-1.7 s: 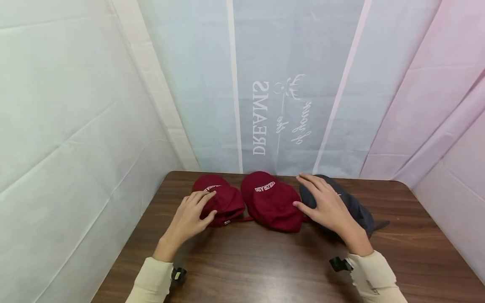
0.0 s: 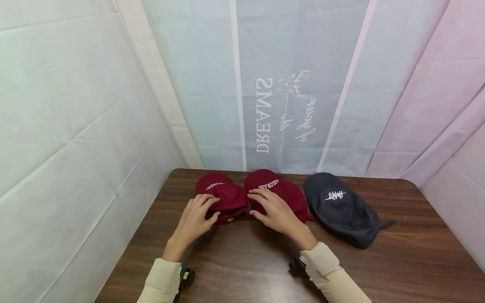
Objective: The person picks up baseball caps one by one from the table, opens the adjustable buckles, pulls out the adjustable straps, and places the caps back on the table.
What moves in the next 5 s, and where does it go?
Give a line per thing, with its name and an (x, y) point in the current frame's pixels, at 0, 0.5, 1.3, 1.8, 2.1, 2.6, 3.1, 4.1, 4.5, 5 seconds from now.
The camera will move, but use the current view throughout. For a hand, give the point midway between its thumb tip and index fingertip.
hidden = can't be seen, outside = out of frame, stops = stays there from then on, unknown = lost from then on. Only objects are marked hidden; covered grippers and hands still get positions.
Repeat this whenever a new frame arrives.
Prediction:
maroon baseball cap with white lettering: (223, 198) (223, 198) (223, 198) (223, 199) (223, 199) (225, 201) (229, 202) (233, 202) stops
left hand: (221, 209) (220, 209) (219, 211) (219, 211) (220, 210) (221, 207) (221, 202) (222, 196) (227, 208) (241, 218)
right hand: (252, 206) (246, 208) (249, 209) (249, 209) (250, 208) (251, 204) (253, 199) (255, 193) (256, 191) (257, 190)

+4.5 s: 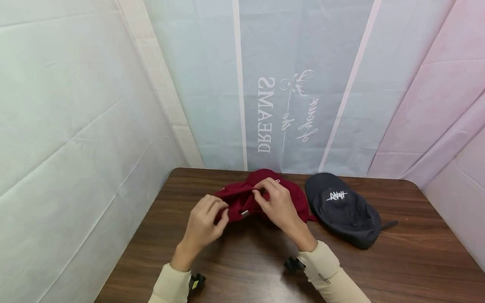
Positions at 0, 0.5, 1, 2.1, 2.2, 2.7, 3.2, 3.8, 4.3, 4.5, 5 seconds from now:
maroon baseball cap with white lettering: (237, 202) (238, 202) (237, 201) (240, 194) (240, 194) (239, 192) (239, 192) (242, 206) (248, 223) (251, 225) (255, 226)
left hand: (229, 209) (243, 218) (235, 214) (230, 204) (229, 204) (228, 202) (228, 199) (229, 197) (237, 198) (241, 198) (250, 198)
right hand: (258, 192) (259, 190) (259, 191) (253, 205) (252, 205) (256, 199) (257, 198) (259, 197) (264, 200) (266, 200) (272, 199)

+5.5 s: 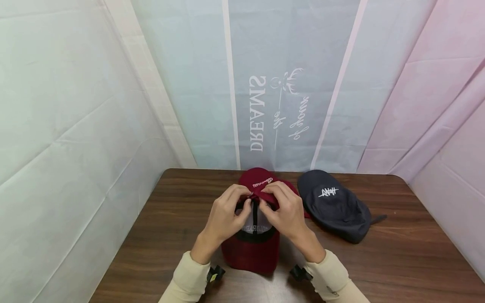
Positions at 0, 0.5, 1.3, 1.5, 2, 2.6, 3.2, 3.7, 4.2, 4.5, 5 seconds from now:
maroon baseball cap with white lettering: (252, 229) (252, 231) (252, 234) (253, 234) (257, 238) (258, 238) (261, 239) stops
left hand: (253, 198) (258, 198) (253, 198) (252, 197) (258, 200) (261, 199) (262, 200) (260, 198) (260, 199) stops

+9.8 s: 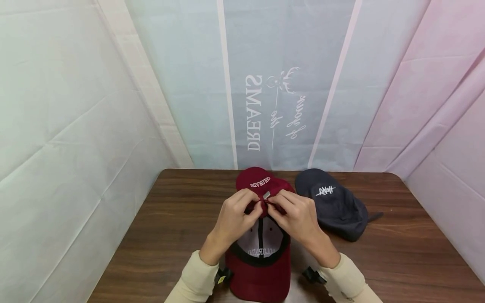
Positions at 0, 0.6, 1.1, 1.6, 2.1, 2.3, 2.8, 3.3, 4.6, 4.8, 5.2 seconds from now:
left hand: (262, 205) (258, 205) (257, 205) (257, 205) (257, 206) (255, 206) (251, 204) (260, 203) stops
right hand: (273, 203) (275, 204) (276, 204) (277, 204) (280, 204) (280, 204) (283, 202) (280, 203) (275, 207) unknown

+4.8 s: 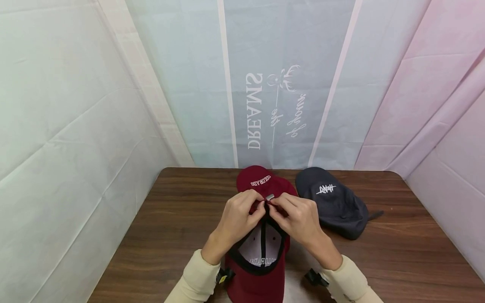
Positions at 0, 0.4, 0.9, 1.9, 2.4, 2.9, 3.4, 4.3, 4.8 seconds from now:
maroon baseball cap with white lettering: (258, 252) (258, 251) (260, 249) (260, 248) (260, 248) (260, 248) (258, 247) (242, 236) (232, 223)
left hand: (266, 204) (263, 202) (258, 198) (268, 217) (266, 209) (267, 203) (264, 205) (235, 185) (218, 176)

